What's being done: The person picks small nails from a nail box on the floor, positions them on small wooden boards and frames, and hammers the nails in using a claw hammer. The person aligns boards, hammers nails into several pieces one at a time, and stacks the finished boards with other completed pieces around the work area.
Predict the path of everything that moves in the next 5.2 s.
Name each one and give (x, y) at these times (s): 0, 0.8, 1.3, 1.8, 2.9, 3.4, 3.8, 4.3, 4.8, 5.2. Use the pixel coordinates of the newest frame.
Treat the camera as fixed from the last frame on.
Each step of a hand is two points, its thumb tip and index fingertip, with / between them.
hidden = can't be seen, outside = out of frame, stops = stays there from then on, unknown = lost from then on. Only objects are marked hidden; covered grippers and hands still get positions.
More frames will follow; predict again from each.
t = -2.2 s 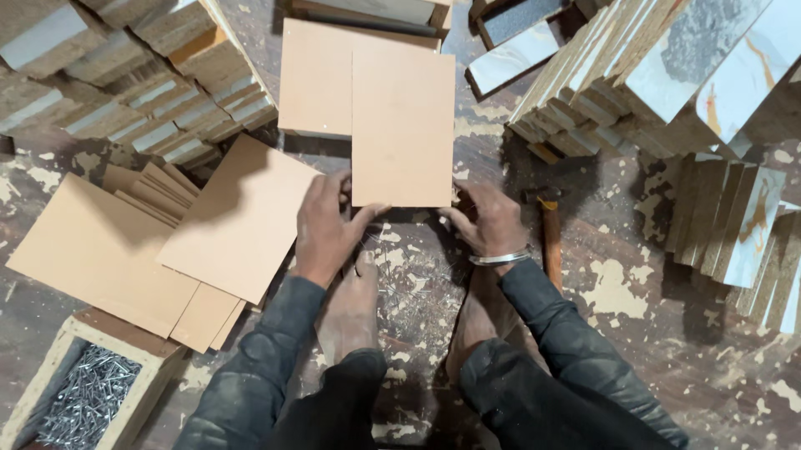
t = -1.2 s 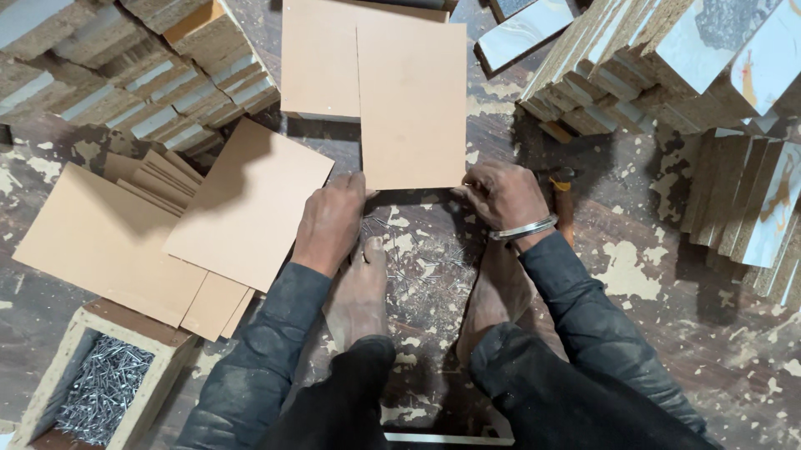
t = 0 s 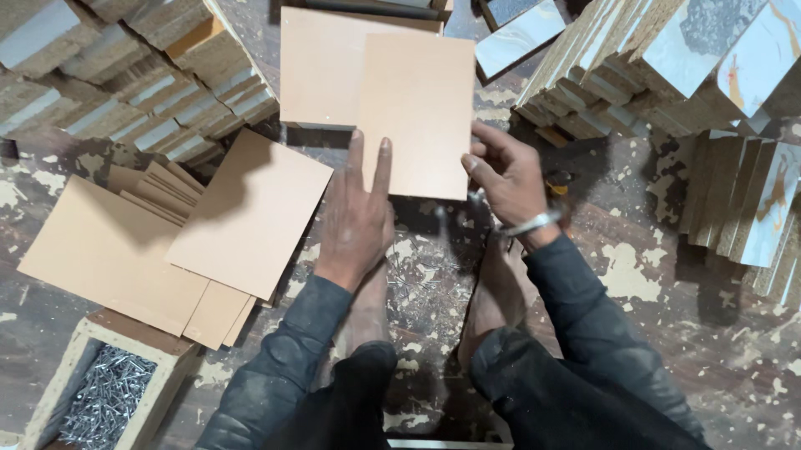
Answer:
wooden-handled hammer: (559, 200) (559, 200) (559, 200) (559, 200) (577, 236) (565, 231) (564, 229) (550, 218) (522, 227) (509, 226)
left hand: (372, 198)/(383, 141) (363, 200)/(362, 186) (354, 205)/(361, 187) (359, 203)/(347, 184) (442, 244)/(445, 239) (455, 256)/(452, 246) (455, 243)/(457, 237) (456, 202)/(458, 189) (450, 190)/(452, 183) (445, 184)/(445, 179)
right hand: (466, 156)/(468, 119) (451, 187)/(463, 178) (452, 190)/(468, 187) (457, 196)/(480, 185) (554, 245)/(559, 230) (548, 251)/(551, 232) (545, 253)/(538, 233) (534, 273)/(535, 273) (529, 275)/(537, 274) (524, 270)/(534, 263)

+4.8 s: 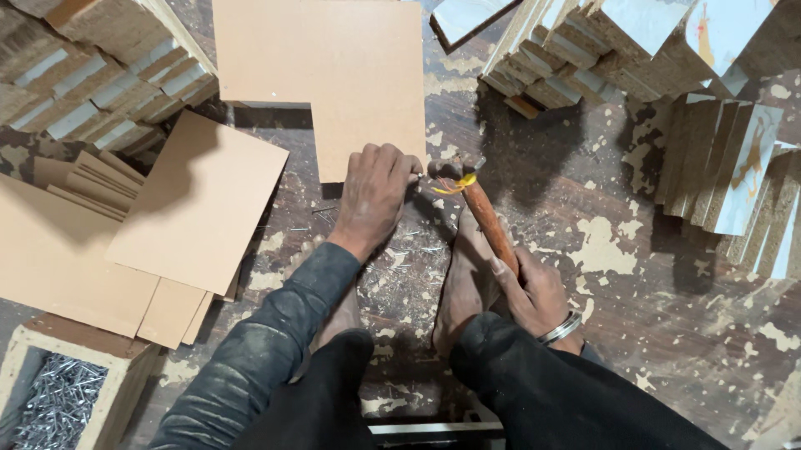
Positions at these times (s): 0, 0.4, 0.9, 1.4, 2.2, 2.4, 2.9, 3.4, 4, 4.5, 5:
wooden-handled hammer: (484, 215) (473, 213) (507, 206) (535, 188) (535, 188) (535, 188) (538, 192) (527, 196) (481, 224) (474, 211) (511, 225)
left hand: (411, 176)/(412, 169) (407, 169)/(406, 164) (407, 172)/(410, 166) (330, 189)/(324, 162) (315, 188)/(324, 165) (312, 192)/(324, 167) (316, 191)/(325, 169) stops
right hand: (496, 262)/(505, 260) (491, 257)/(502, 250) (509, 243)/(511, 246) (449, 189)/(460, 170) (430, 179)/(435, 179) (431, 181)/(436, 180) (529, 240)/(567, 217) (530, 277)/(531, 267) (502, 269)/(497, 268) (505, 262)/(498, 276) (513, 263)/(509, 242)

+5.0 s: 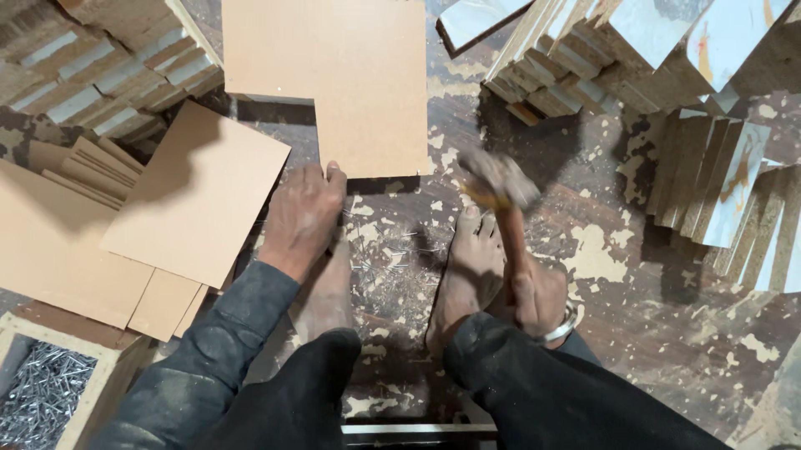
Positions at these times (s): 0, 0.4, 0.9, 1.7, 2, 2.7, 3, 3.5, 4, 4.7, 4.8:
tan rectangular board: (369, 87) (368, 85) (362, 82) (365, 77) (357, 77) stops
wooden-handled hammer: (511, 228) (511, 234) (507, 186) (500, 199) (463, 206) (484, 210) (487, 212) (485, 211) (491, 199) (429, 181) (441, 178)
left hand: (324, 183)/(326, 169) (320, 185)/(326, 165) (330, 191)/(337, 168) (312, 184)/(322, 159) (308, 184)/(317, 159) (308, 180)/(326, 146) (327, 190)/(306, 157) (400, 234)/(406, 227) (371, 220)/(374, 204) (319, 169)/(317, 153) (328, 168)/(317, 156)
right hand: (512, 266)/(507, 245) (511, 272)/(499, 262) (518, 237)/(498, 266) (520, 231)/(508, 271) (488, 242)/(484, 282) (507, 248)/(494, 287) (509, 250)/(495, 288) (506, 251)/(492, 287) (517, 255)/(500, 290) (468, 237)/(465, 263) (475, 236)/(469, 265)

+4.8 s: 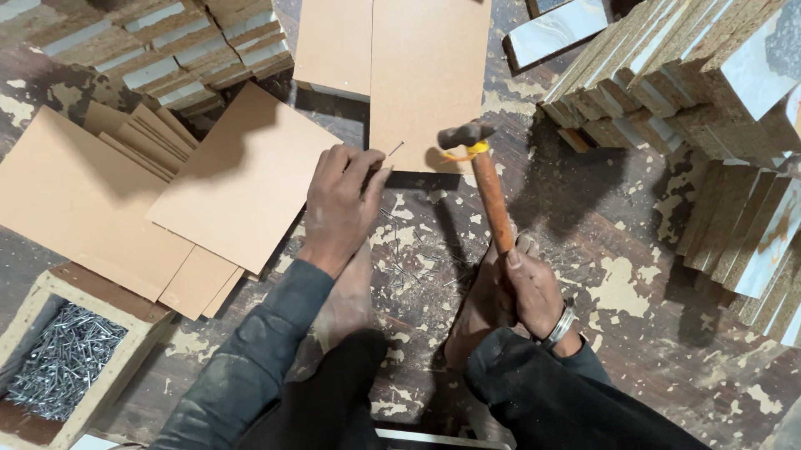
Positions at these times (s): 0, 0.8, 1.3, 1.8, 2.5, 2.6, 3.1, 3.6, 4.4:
wooden-handled hammer: (489, 194) (482, 201) (463, 197) (449, 202) (451, 215) (448, 218) (463, 208) (462, 205) (478, 211)
small steel nail: (394, 150) (375, 180) (391, 166) (390, 161) hidden hidden hidden (394, 166) (390, 166)
right hand: (515, 256)/(502, 283) (508, 259)/(494, 289) (501, 260)/(492, 290) (490, 262)/(488, 275) (492, 268)/(495, 269) (489, 263)/(492, 261) (496, 261)/(488, 262) (492, 262)/(488, 267) (505, 261)/(494, 250)

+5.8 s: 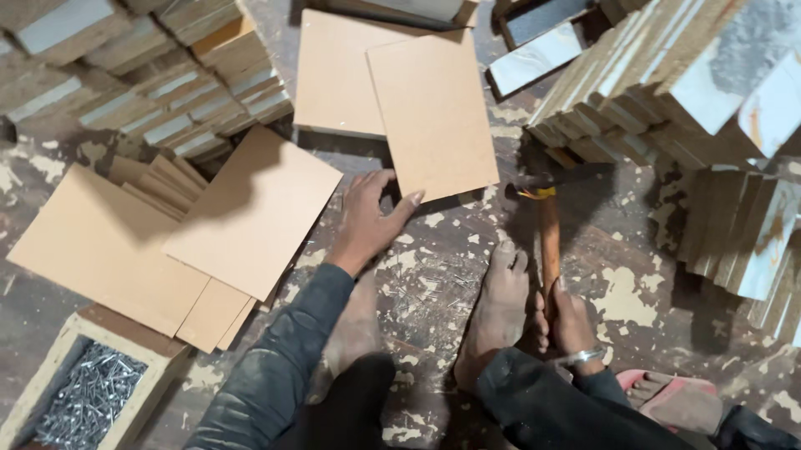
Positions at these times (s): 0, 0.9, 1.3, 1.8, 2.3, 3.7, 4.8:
tan rectangular board: (433, 117) (467, 240) (495, 216) (465, 195) (453, 201) (508, 195) (460, 148)
marble-patterned wooden strip: (776, 100) (776, 100) (776, 100) (776, 100) (776, 100) hidden (458, 241)
left hand: (416, 202)/(403, 182) (408, 149)/(405, 128) (463, 266)/(456, 236) (421, 269)/(433, 249) (413, 277)/(424, 261) (461, 237)/(474, 230) (425, 193)/(434, 181)
right hand: (558, 280)/(536, 304) (524, 267)/(516, 256) (543, 256)/(537, 241) (534, 209)/(517, 200) (690, 169)/outside (495, 273)/(499, 241) (490, 253)/(493, 230)

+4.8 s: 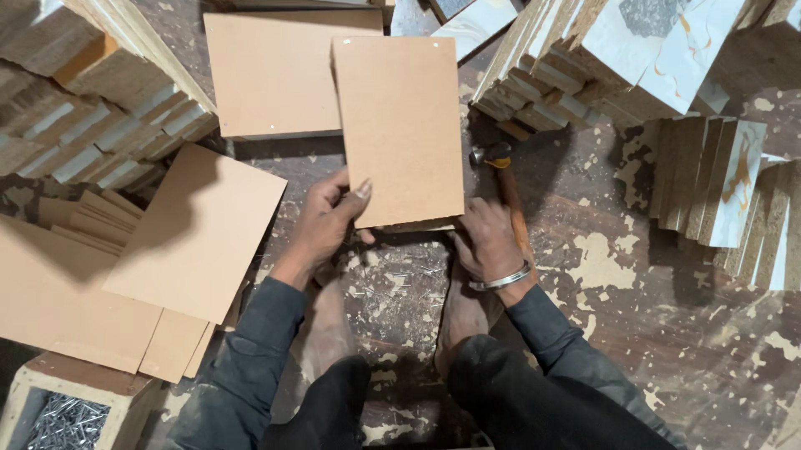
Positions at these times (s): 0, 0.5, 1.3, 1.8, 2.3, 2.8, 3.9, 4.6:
tan rectangular board: (400, 131) (392, 134) (389, 136) (426, 144) (433, 153) (432, 153) (434, 172) (446, 194)
marble-patterned wooden strip: (419, 228) (417, 231) (404, 225) (447, 230) (419, 241) (372, 206) (372, 206) (376, 238)
marble-patterned wooden strip: (334, 60) hidden hidden (362, 73) (377, 76) (376, 78) (381, 96) hidden
left hand: (370, 184)/(381, 170) (356, 185)/(369, 181) (355, 206)/(350, 213) (390, 218)/(384, 213) (386, 217)/(377, 210) (322, 101)/(329, 142) (369, 188)/(365, 170) (377, 259)/(377, 214)
right hand: (456, 235)/(456, 211) (457, 229)/(458, 206) (433, 224)/(450, 198) (455, 231)/(478, 209) (450, 235)/(469, 218) (456, 226)/(461, 228) (466, 239)/(464, 238) (487, 255)/(480, 262)

